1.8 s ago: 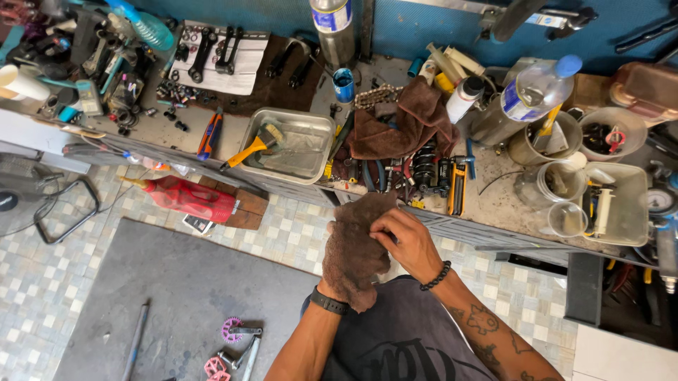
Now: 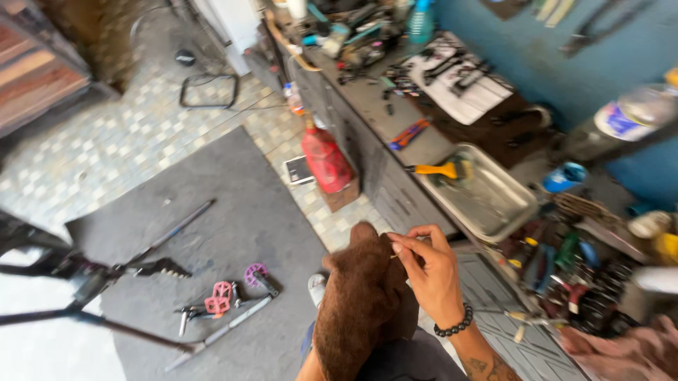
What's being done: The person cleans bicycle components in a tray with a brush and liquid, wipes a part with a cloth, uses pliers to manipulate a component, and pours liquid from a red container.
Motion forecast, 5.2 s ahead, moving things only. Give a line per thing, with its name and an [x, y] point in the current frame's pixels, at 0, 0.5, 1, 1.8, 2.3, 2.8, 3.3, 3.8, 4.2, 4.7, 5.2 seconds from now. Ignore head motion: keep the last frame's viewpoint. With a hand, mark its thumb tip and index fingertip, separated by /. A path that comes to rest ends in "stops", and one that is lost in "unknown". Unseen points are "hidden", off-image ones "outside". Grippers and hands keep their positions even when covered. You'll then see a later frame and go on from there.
brown cleaning cloth: [360, 302] [260, 265] [293, 229] [296, 220] [289, 189] [322, 163] [328, 171] [321, 172] [329, 157] [352, 130] outside
small red bearing seal ring: hidden hidden hidden hidden hidden hidden hidden hidden hidden [384, 68] [462, 76]
left hand: [393, 273]/[388, 264] [299, 252]/[285, 230] [290, 244]/[275, 222] [309, 224]/[301, 203] [323, 197]/[318, 176] [358, 188]/[352, 163] [343, 203]/[343, 174] [351, 193]/[348, 168] [359, 174]/[350, 152] [369, 134]/[364, 122] [421, 10]/outside

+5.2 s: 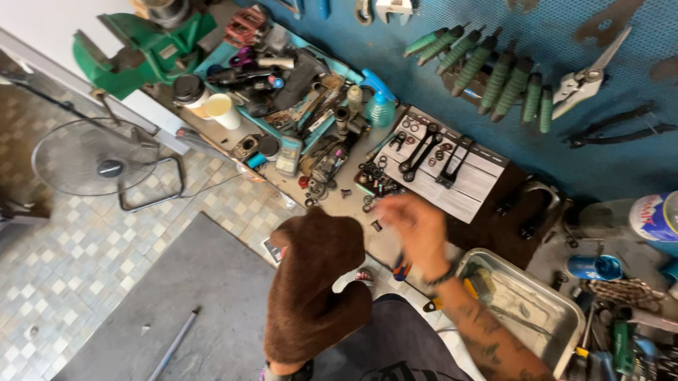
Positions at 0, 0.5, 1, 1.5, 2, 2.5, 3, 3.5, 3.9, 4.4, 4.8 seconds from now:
brown cleaning cloth: [316, 284] [290, 271] [292, 277] [302, 275] [269, 315] [276, 363] [329, 356] [416, 341] [408, 354] [404, 360] [387, 380]
black U-shaped suspension rocker link: [530, 206] [530, 206] [530, 206] [530, 206] [530, 206] [530, 206] [538, 193] [512, 247] [532, 263] [494, 331] outside
small red bearing seal ring: [417, 198] [463, 155] [467, 167] [476, 169] stops
left hand: [364, 288]/[368, 251] [351, 264]/[341, 240] [353, 270]/[342, 243] [355, 286]/[338, 247] [326, 313]/[308, 277] [327, 362]/[311, 325] [394, 343]/[373, 307] [465, 327]/[443, 297] [475, 343]/[451, 315] [458, 345]/[447, 317] [416, 363]/[391, 332]
right hand: [385, 212]/[386, 204] [466, 154]/[466, 152] [470, 169]/[472, 166] [333, 268]/[315, 266] [289, 325]/[293, 288] [338, 322]/[334, 299] [507, 187]/[510, 207] [517, 279]/[527, 275] [543, 304]/[532, 286] [559, 355]/[503, 347] outside

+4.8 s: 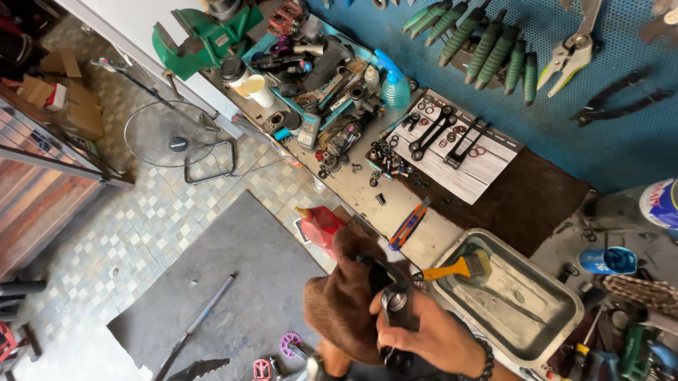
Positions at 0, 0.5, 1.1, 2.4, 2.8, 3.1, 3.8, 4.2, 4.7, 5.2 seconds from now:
brown cleaning cloth: [344, 296] [245, 186] [301, 98] stops
black U-shaped suspension rocker link: [394, 307] [492, 278] [448, 369] [481, 278] [476, 284] [475, 287] [479, 304] outside outside [539, 345]
orange and blue utility knife: [409, 225] [409, 225] [409, 225] [419, 260] [417, 265] [426, 271] [433, 284] [450, 272] [467, 275] [474, 329]
left hand: [368, 281]/[346, 252] [247, 162]/[245, 152] [388, 191]/[392, 175] [425, 276]/[439, 235] [421, 278]/[433, 239] [422, 278]/[437, 243] [428, 294]/[444, 258] [449, 282]/[460, 255] [469, 286]/[478, 263] [481, 349]/[497, 316]
right hand: [389, 337]/[379, 309] [479, 292]/[475, 281] [454, 378]/[441, 365] [434, 310]/[443, 286] [432, 312]/[439, 292] [438, 312]/[439, 294] [442, 323]/[444, 307] [514, 375]/outside outside [498, 341]/[496, 337]

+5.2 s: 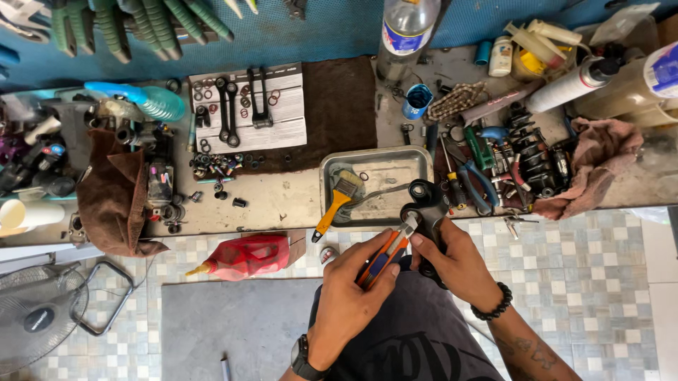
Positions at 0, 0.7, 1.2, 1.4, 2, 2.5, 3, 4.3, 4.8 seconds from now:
black U-shaped suspension rocker link: [427, 224] [415, 223] [408, 229] [407, 236] [409, 233] [409, 234] [436, 234] [434, 241] [433, 245]
orange and blue utility knife: [385, 255] [369, 258] [364, 259] [365, 259] [363, 258] [363, 260] [359, 238] [380, 277] [380, 281]
left hand: [396, 269]/[388, 230] [376, 271]/[371, 232] [373, 268]/[361, 234] [372, 268]/[361, 236] [372, 270]/[360, 234] [374, 272]/[362, 235] [366, 246]/[357, 217] [392, 295]/[384, 241] [388, 299]/[381, 244]
right hand: [416, 237]/[415, 233] [400, 241]/[402, 235] [396, 243]/[399, 243] [397, 242]/[398, 248] [397, 243]/[396, 243] [397, 245]/[397, 246] [426, 233]/[423, 236] [448, 196]/[426, 223] [443, 201]/[417, 217]

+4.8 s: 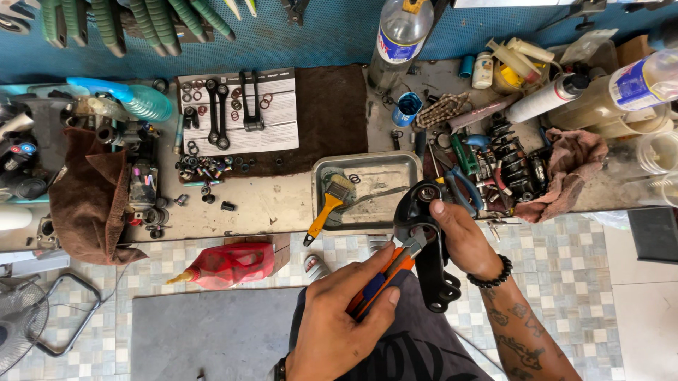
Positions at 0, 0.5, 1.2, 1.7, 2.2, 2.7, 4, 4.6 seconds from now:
black U-shaped suspension rocker link: [428, 246] [427, 244] [427, 244] [423, 249] [423, 253] [422, 254] [440, 227] [436, 241]
orange and blue utility knife: [386, 277] [378, 279] [374, 278] [382, 276] [381, 277] [380, 279] [348, 224] [361, 224]
left hand: [394, 294]/[386, 242] [386, 298]/[379, 245] [382, 296]/[379, 250] [390, 293]/[377, 247] [390, 292]/[376, 248] [388, 299]/[375, 253] [356, 229]/[347, 203] [373, 232]/[362, 200]
right hand: [437, 202]/[412, 219] [435, 201]/[412, 224] [434, 203]/[413, 227] [428, 206]/[409, 226] [425, 207]/[407, 228] [422, 207]/[406, 232] [447, 193]/[442, 215] [441, 210]/[432, 207]

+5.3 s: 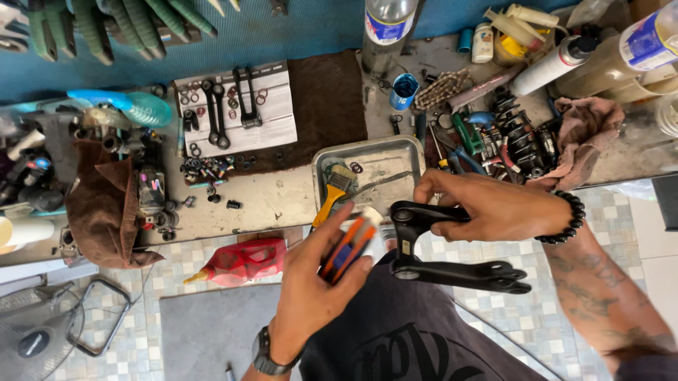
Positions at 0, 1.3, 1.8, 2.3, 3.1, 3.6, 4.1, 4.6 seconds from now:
black U-shaped suspension rocker link: [450, 249] [447, 200] [449, 208] [434, 226] [453, 219] [451, 230] [518, 229] [508, 197]
orange and blue utility knife: [349, 249] [350, 288] [351, 288] [343, 287] [339, 281] [353, 276] [372, 204] [306, 185]
left hand: [372, 259]/[351, 208] [364, 298]/[341, 252] [366, 292]/[344, 243] [361, 291]/[342, 240] [363, 281]/[346, 252] [372, 279]/[354, 251] [375, 212]/[370, 186] [317, 191]/[303, 186]
right hand: [430, 233]/[415, 208] [469, 129]/[406, 144] [471, 143]/[406, 154] [459, 181]/[407, 171] [481, 151]/[419, 153] [480, 185]/[421, 182] [544, 192]/[504, 187] [516, 161]/[503, 161]

